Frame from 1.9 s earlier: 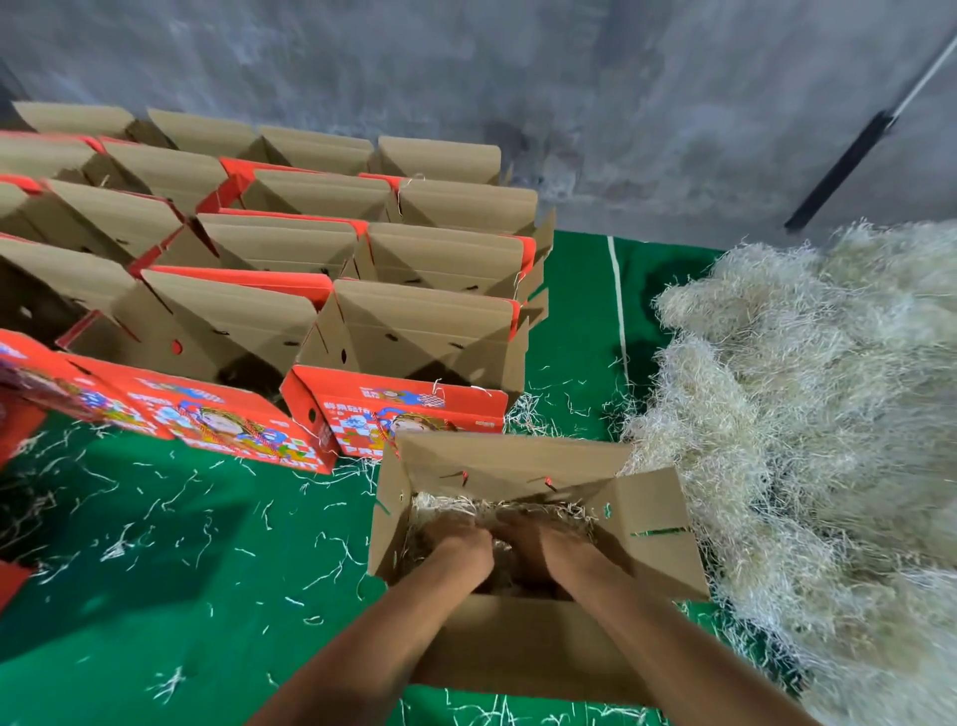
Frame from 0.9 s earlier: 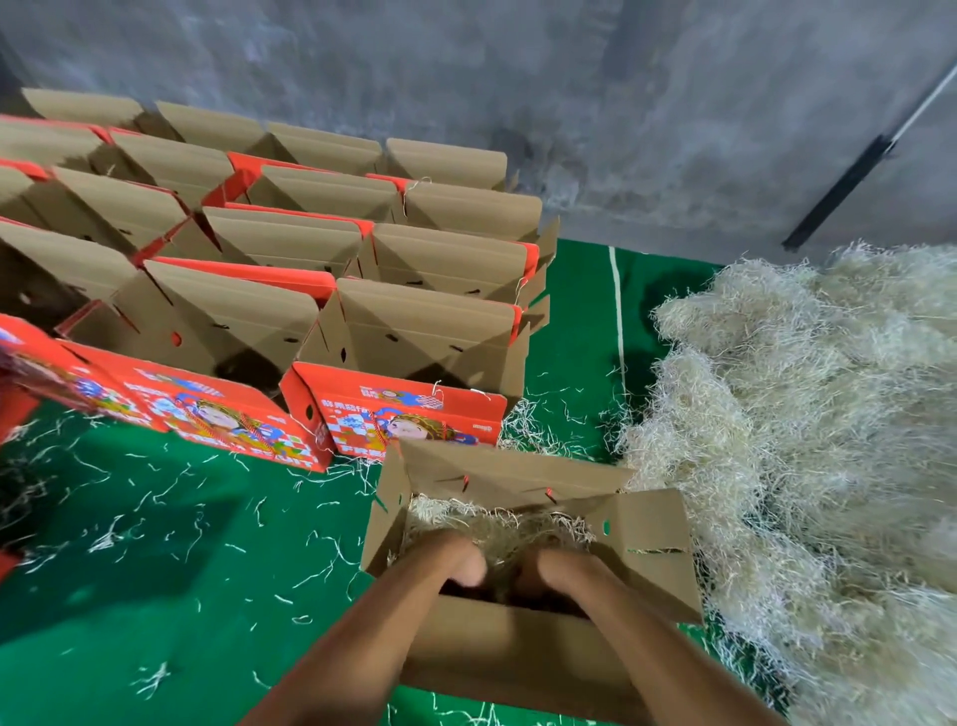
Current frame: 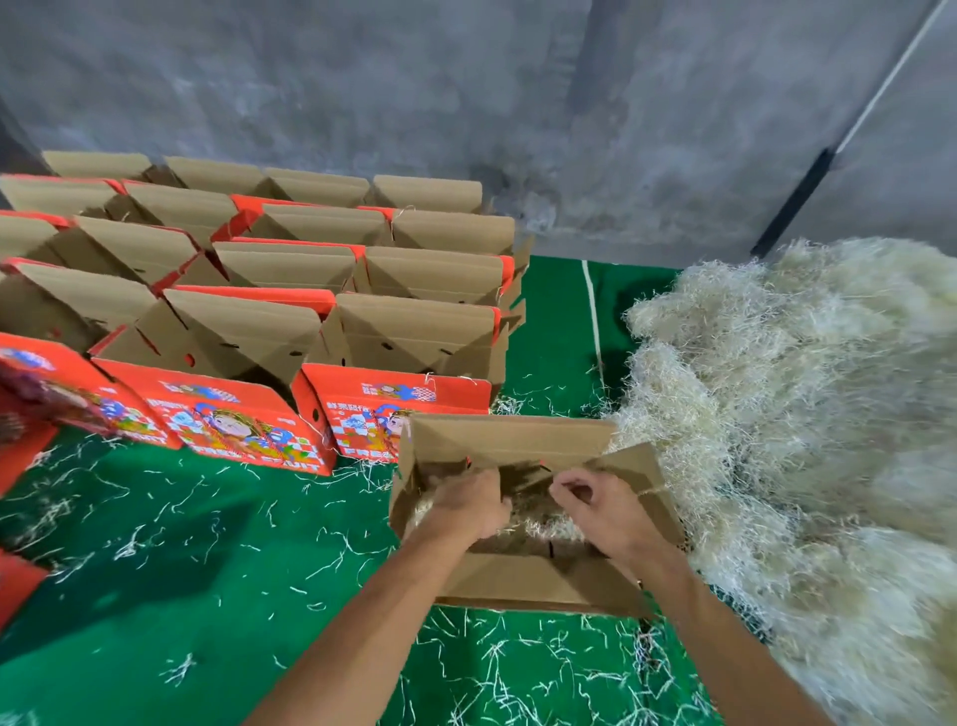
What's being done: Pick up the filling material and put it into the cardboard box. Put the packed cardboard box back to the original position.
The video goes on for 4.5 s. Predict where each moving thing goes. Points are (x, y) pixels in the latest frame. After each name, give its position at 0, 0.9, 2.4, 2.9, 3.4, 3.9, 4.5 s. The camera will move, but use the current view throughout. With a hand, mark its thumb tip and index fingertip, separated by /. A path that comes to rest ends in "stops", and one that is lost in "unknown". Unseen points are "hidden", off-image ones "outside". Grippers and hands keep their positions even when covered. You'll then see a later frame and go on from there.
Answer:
red printed cardboard box: (523, 516) (439, 538) outside outside (61, 589) stops
red printed cardboard box: (21, 437) (21, 437) (21, 437) (21, 437) (21, 437) outside outside
left hand: (510, 496)/(494, 486) (440, 603)/(464, 603) outside outside outside outside outside
right hand: (555, 492)/(551, 484) (533, 503)/(536, 492) outside/(9, 600) outside outside outside outside

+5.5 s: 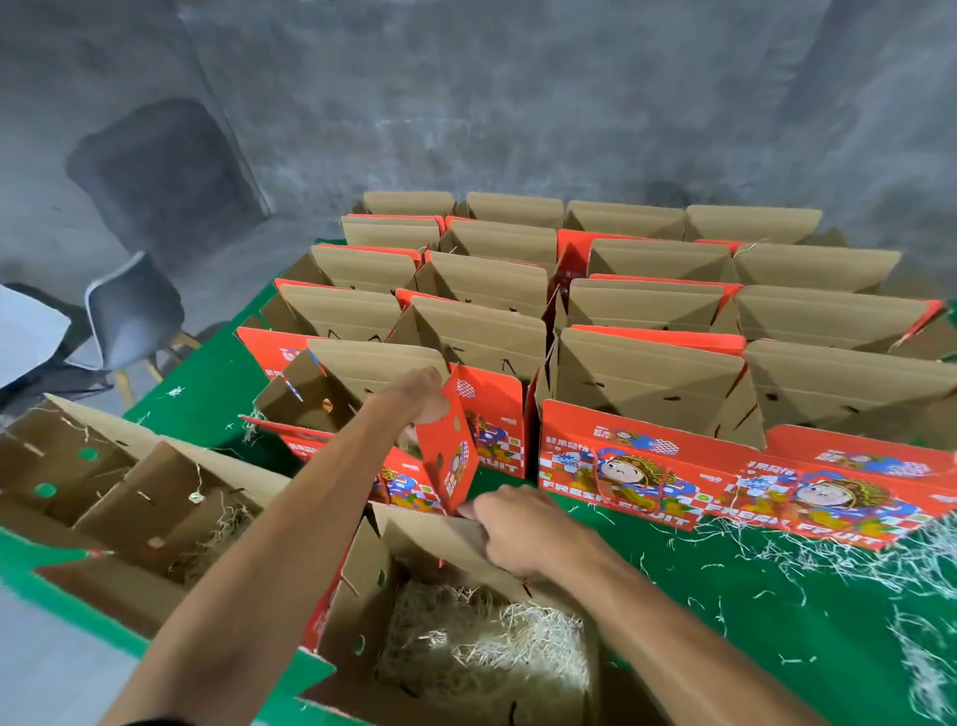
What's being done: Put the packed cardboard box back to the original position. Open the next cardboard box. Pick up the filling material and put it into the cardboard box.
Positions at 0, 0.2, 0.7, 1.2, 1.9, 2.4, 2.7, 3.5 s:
red printed cardboard box: (464, 621) (447, 626) (443, 595) (443, 595) (443, 595) hidden hidden hidden
red printed cardboard box: (366, 427) (368, 425) (407, 444) (558, 497) outside outside outside outside
left hand: (440, 401)/(436, 393) (450, 407)/(452, 401) (497, 448)/(486, 445) (682, 511)/(684, 515) outside outside outside outside
right hand: (491, 534)/(465, 520) (467, 541)/(428, 511) (515, 450)/(509, 466) (694, 474)/(677, 491) outside outside outside outside

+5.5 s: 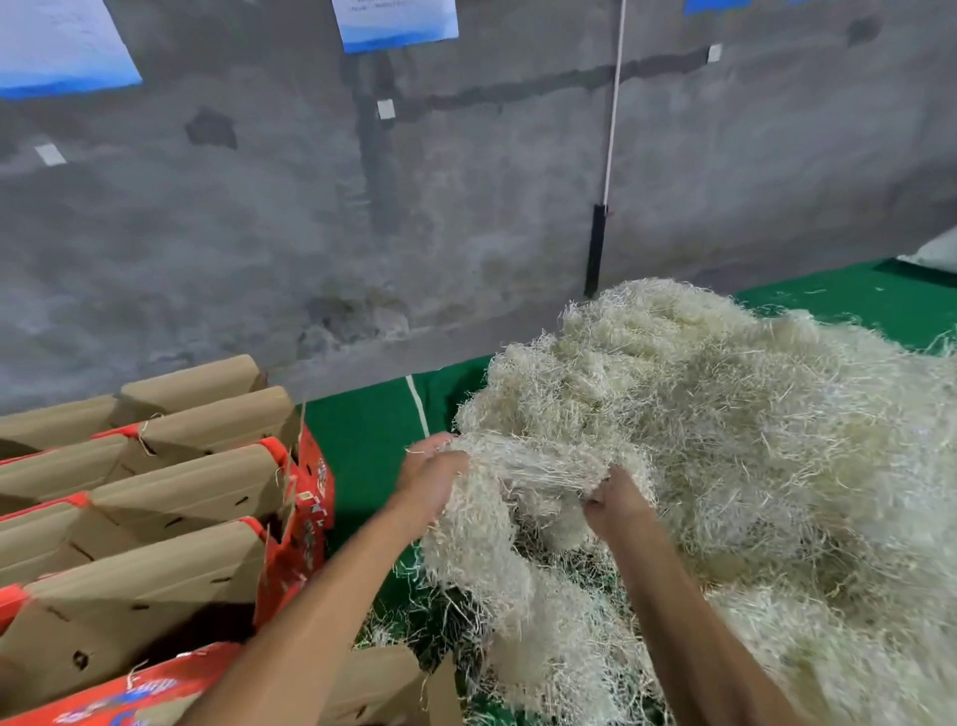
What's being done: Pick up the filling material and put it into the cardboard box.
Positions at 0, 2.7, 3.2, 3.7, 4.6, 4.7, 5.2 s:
bunch of pale shredded filling: (516, 479) (539, 512) (432, 507) (340, 503) outside outside outside
left hand: (468, 462)/(452, 431) (537, 473)/(516, 483) unknown

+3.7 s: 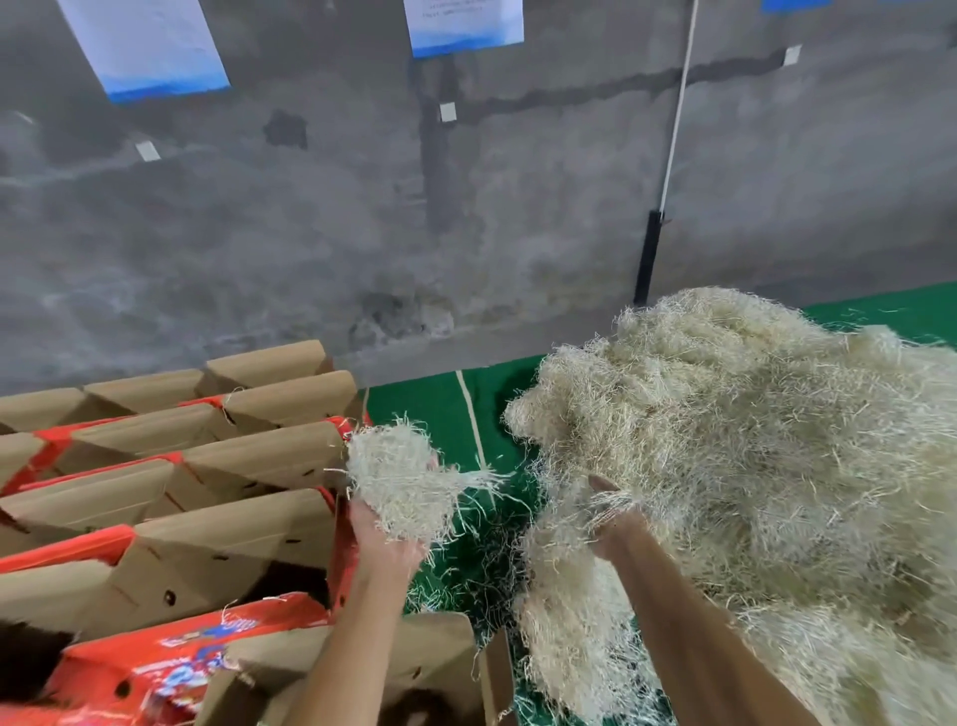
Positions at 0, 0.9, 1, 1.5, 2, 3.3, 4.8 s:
bunch of pale shredded filling: (404, 479) (334, 713) (322, 720) (324, 725) outside outside outside
left hand: (370, 504)/(390, 516) outside outside outside outside outside outside
right hand: (602, 501)/(581, 500) (324, 717)/outside outside outside outside outside outside

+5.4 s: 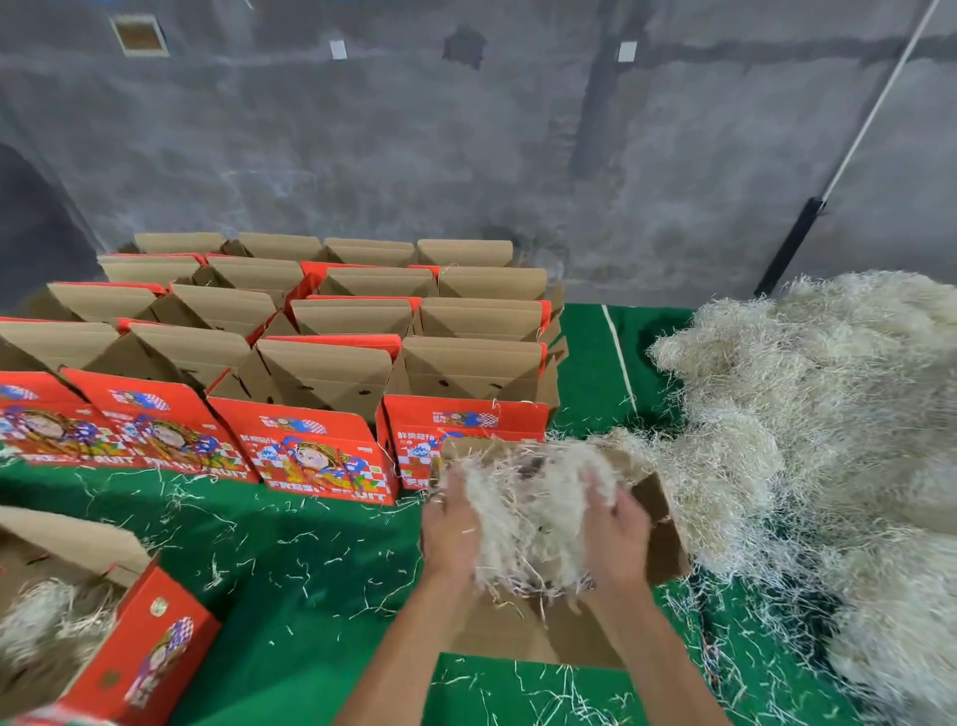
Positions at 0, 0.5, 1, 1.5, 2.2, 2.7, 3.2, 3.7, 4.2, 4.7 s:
bunch of pale shredded filling: (531, 512) (525, 489) (532, 524) (541, 525) (538, 497) (538, 517) (533, 528) (534, 557) (534, 556) (523, 564)
left hand: (454, 466)/(472, 495) (498, 463)/(488, 477) (516, 451)/(497, 503) (521, 464)/(517, 492) (524, 467)/(493, 476) (477, 478)/(473, 497) (488, 512)/(479, 481) (522, 539)/(539, 529) (538, 548)/(529, 549) (513, 542)/(500, 525)
right hand: (590, 474)/(580, 486) (568, 478)/(533, 485) (550, 466)/(566, 506) (577, 477)/(553, 490) (567, 471)/(568, 474) (615, 486)/(616, 521) (566, 531)/(583, 486) (570, 549)/(562, 550) (542, 527)/(545, 540) (545, 560)/(544, 535)

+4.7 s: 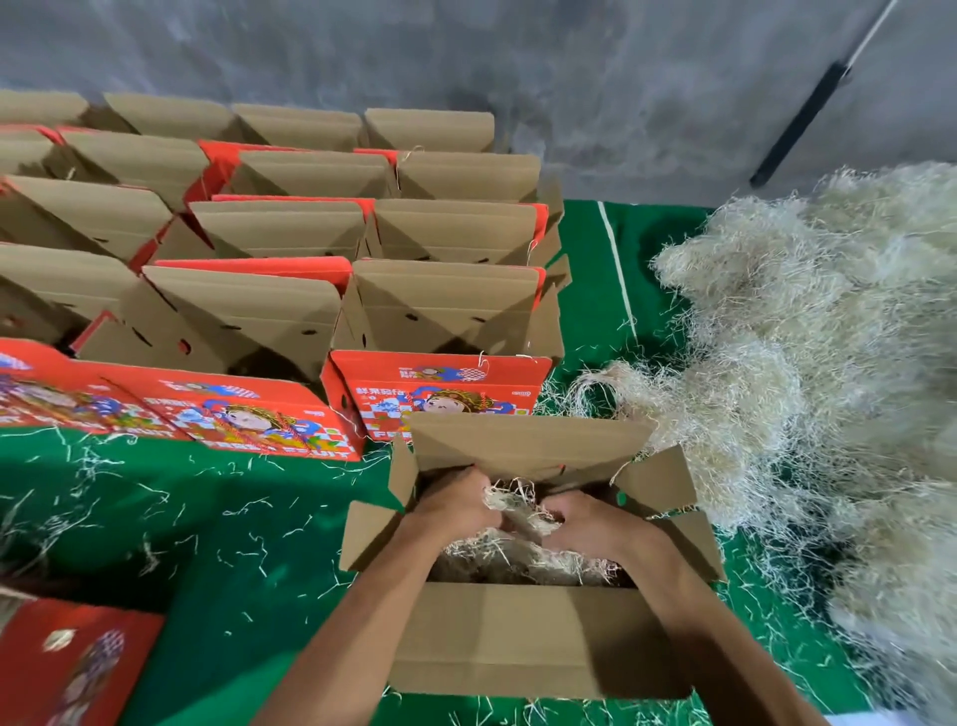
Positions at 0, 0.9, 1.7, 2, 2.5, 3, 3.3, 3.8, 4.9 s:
left hand: (505, 520)/(488, 494) (493, 497)/(492, 489) (479, 522)/(484, 506) (438, 560)/(443, 543) (459, 545)/(460, 532) (475, 531)/(489, 512) (450, 543)/(457, 524) (449, 547)/(450, 529) (466, 546)/(463, 533)
right hand: (542, 542)/(539, 504) (544, 519)/(537, 517) (542, 514)/(533, 507) (534, 570)/(543, 562) (559, 526)/(554, 522) (532, 550)/(528, 536) (550, 586)/(551, 572) (530, 583)/(547, 529) (534, 554)/(532, 536)

